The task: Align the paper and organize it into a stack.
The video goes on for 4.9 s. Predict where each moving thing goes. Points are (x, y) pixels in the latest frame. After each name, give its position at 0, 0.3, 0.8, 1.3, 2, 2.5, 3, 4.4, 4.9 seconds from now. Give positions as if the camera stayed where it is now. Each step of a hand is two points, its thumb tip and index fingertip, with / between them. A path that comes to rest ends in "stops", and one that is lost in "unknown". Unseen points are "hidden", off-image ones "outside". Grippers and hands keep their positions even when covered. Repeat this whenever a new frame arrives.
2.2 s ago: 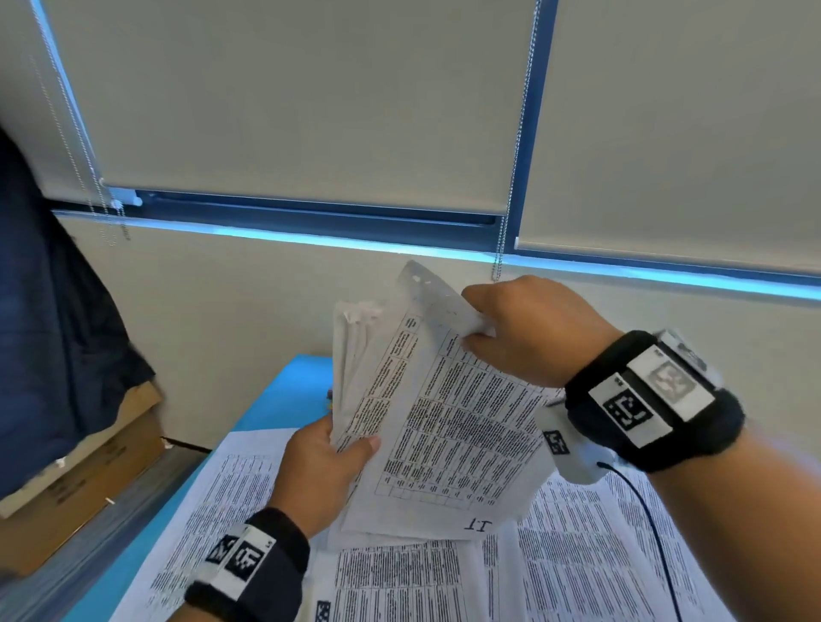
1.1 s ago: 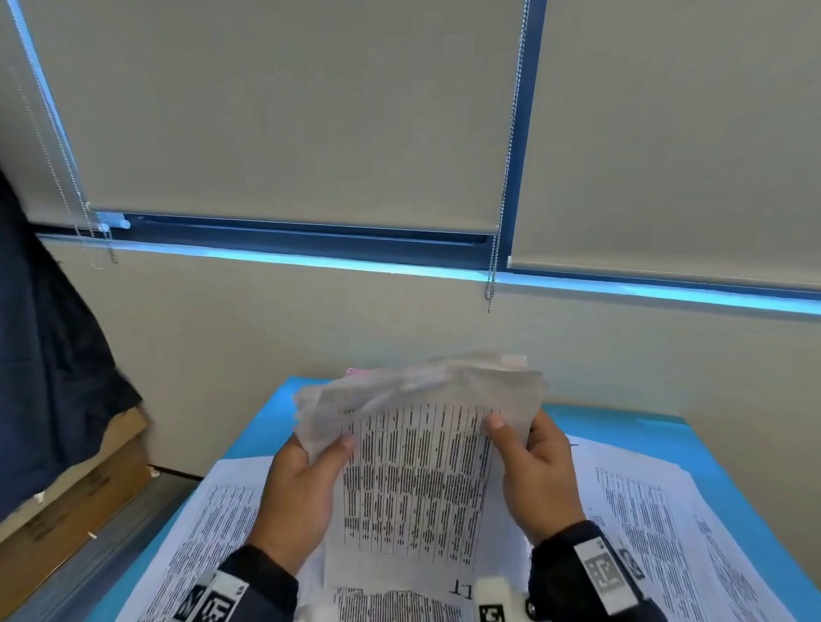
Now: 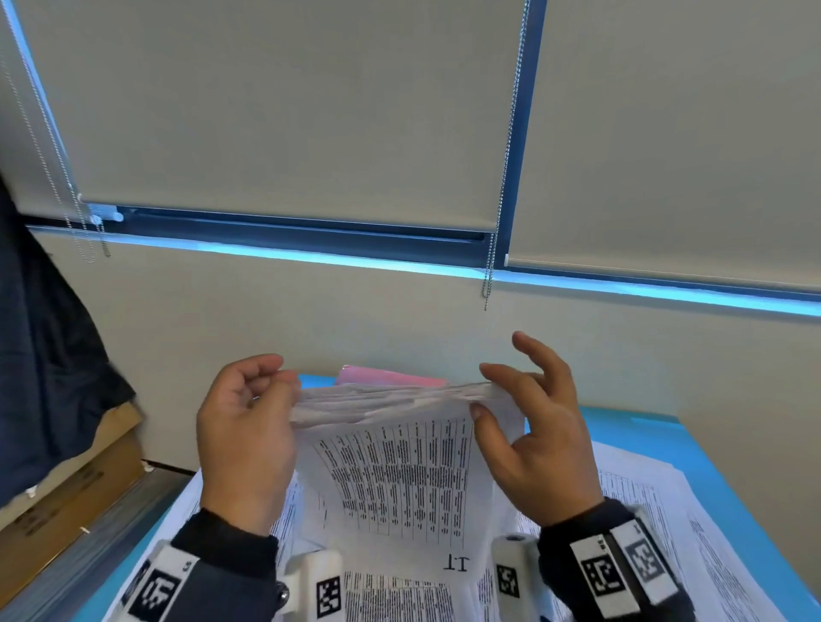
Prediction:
thick stack of printed papers: (400, 475) (412, 476) (405, 451) (407, 464) (392, 463) (308, 453) (318, 482) (314, 493) (312, 495)
printed sheets with top page marked Admin: (565, 561) (565, 561) (565, 561) (565, 561) (565, 561) (565, 561) (547, 538) (569, 567) (637, 583)
left hand: (292, 380)/(286, 360) (255, 415)/(290, 383) (334, 426)/(339, 423) (361, 446)/(353, 436) (362, 490)/(354, 468) (304, 485)/(304, 490) (297, 522)/(283, 539) (301, 517)/(312, 551) (305, 511)/(293, 555)
right hand: (478, 407)/(478, 370) (485, 403)/(487, 398) (488, 384)/(490, 374) (462, 426)/(464, 407) (456, 488)/(444, 461) (489, 491)/(491, 473) (519, 485)/(508, 452) (515, 496)/(520, 455) (609, 503)/(615, 499)

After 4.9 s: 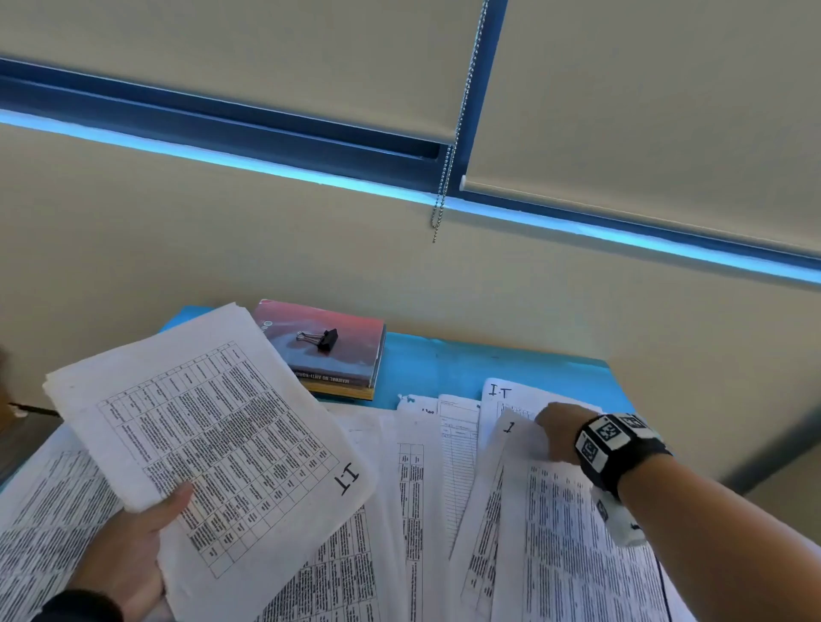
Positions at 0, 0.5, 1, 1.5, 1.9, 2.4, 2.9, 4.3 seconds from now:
thick stack of printed papers: (212, 455) (210, 454) (228, 452) (339, 415) (328, 380) (366, 465) (368, 417) (306, 408)
printed sheets with top page marked Admin: (571, 532) (579, 509) (572, 499) (576, 495) (514, 610) outside hidden hidden
left hand: (201, 476)/(185, 527) (186, 481)/(183, 479) (199, 483)/(202, 480) (289, 427)/(296, 428) (347, 439)/(366, 441) (332, 438)/(337, 409) (272, 410)/(276, 387) (169, 435)/(175, 415)
right hand: (543, 448)/(548, 444) (545, 430)/(542, 422) (553, 401)/(534, 385) (508, 320)/(489, 300) (461, 274)/(437, 263) (433, 293)/(417, 298) (454, 358)/(458, 318) (428, 439)/(429, 405)

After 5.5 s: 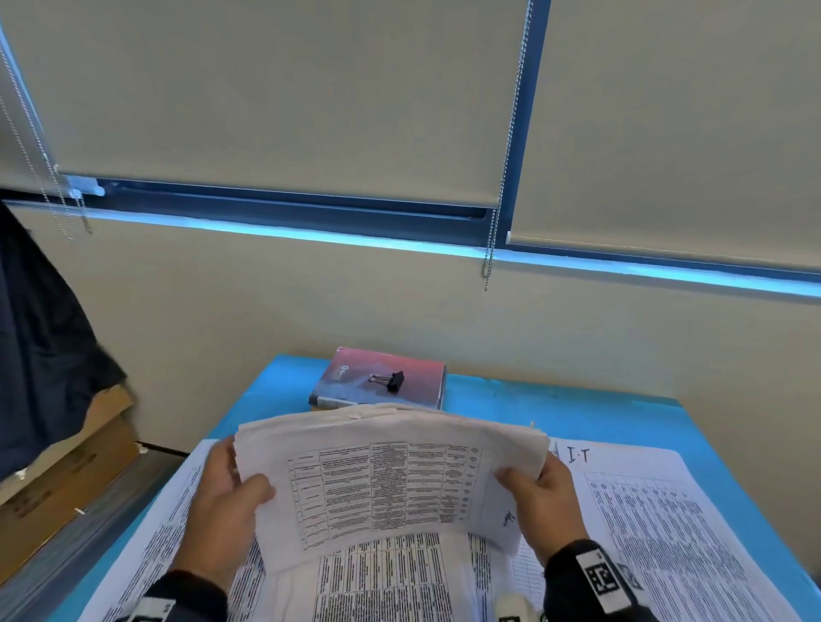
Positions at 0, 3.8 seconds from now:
thick stack of printed papers: (389, 485) (322, 488)
printed sheets and forms with top page marked I.T: (654, 539) (609, 546)
left hand: (278, 482)/(268, 441) (284, 505)/(289, 482)
right hand: (499, 473)/(494, 455) (587, 490)/(592, 482)

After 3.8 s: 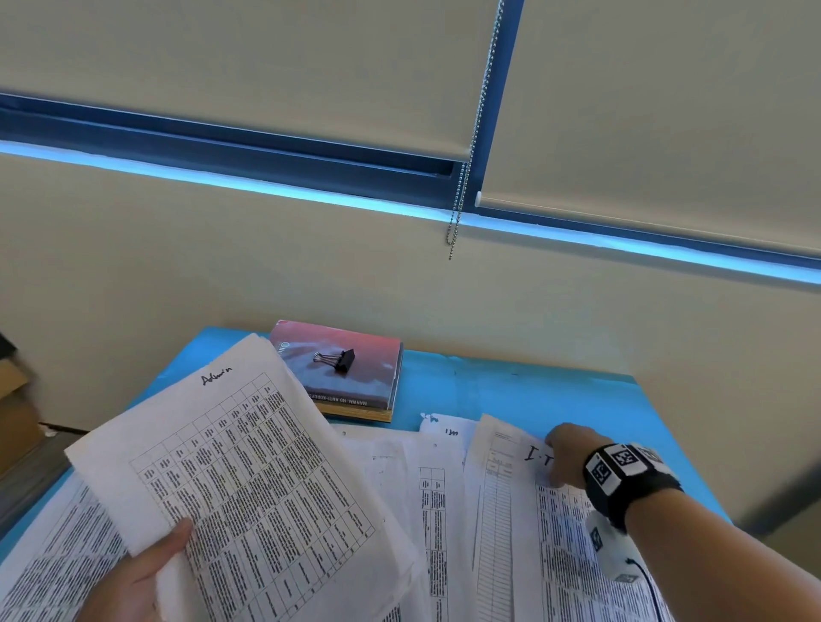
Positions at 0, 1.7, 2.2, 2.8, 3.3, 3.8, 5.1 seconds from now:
thick stack of printed papers: (250, 494) (258, 492) (282, 440) (300, 461) (331, 482) (351, 434) (383, 390)
printed sheets and forms with top page marked I.T: (571, 539) (599, 561) (705, 471) (514, 517) (486, 507) (406, 452) hidden
left hand: (199, 518)/(207, 489) (205, 519)/(209, 498) (225, 412)/(224, 395) (323, 439)/(325, 473) (345, 508)/(333, 456) (263, 480)/(263, 449) (245, 494)/(251, 457)
right hand: (549, 477)/(554, 467) (578, 485)/(569, 470) (705, 333)/(699, 331) (506, 312)/(515, 294) (467, 322)/(481, 315) (556, 336)/(582, 294) (489, 395)/(478, 362)

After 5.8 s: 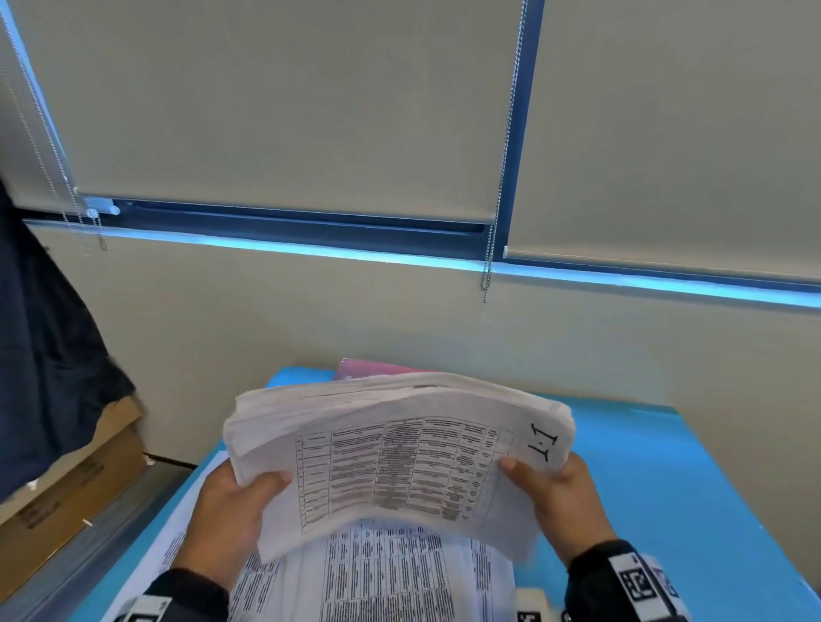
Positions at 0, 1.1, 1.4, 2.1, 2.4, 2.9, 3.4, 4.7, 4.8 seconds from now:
thick stack of printed papers: (400, 462) (405, 502) (430, 479) (453, 488) (503, 472) (634, 521) (638, 523) stops
printed table sheets with top page marked I.T: (389, 575) (389, 575) (389, 575) (389, 575) (389, 575) (382, 578) (391, 584) (412, 572) (410, 571)
left hand: (285, 475)/(292, 457) (383, 464)/(408, 399) (384, 428)/(386, 431) (388, 497)/(396, 476) (391, 515)/(400, 493) (359, 520)/(351, 459) (373, 538)/(352, 481) (396, 511)/(393, 489) (397, 505)/(397, 484)
right hand: (504, 464)/(500, 448) (486, 463)/(478, 450) (551, 425)/(604, 391) (490, 497)/(483, 480) (551, 473)/(544, 485) (689, 539)/(682, 544) (684, 530)/(674, 531) (678, 523)/(683, 542) (678, 522)/(680, 543)

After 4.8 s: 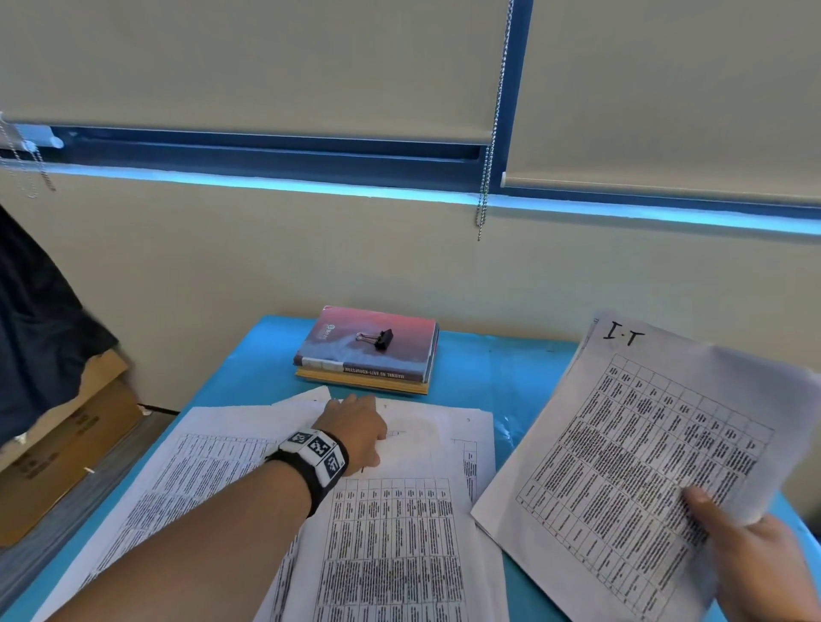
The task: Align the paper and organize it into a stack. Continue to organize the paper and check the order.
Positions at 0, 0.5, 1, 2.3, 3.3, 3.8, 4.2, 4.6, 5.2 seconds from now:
thick stack of printed papers: (644, 477) (644, 474) (635, 371) (433, 428) (426, 435) (457, 427) hidden hidden hidden
printed table sheets with top page marked I.T: (391, 528) (385, 532) (406, 502) (408, 459) hidden hidden hidden hidden hidden
left hand: (381, 457)/(382, 436) (374, 440)/(379, 431) (395, 358)/(381, 352) (297, 316)/(256, 251) (342, 427)/(341, 408) (348, 439)/(349, 403) unknown
right hand: (685, 478)/(683, 496) (688, 478)/(687, 494) (666, 380)/(655, 394) (470, 422)/(479, 435) (488, 432)/(475, 423) (500, 433)/(503, 458) unknown

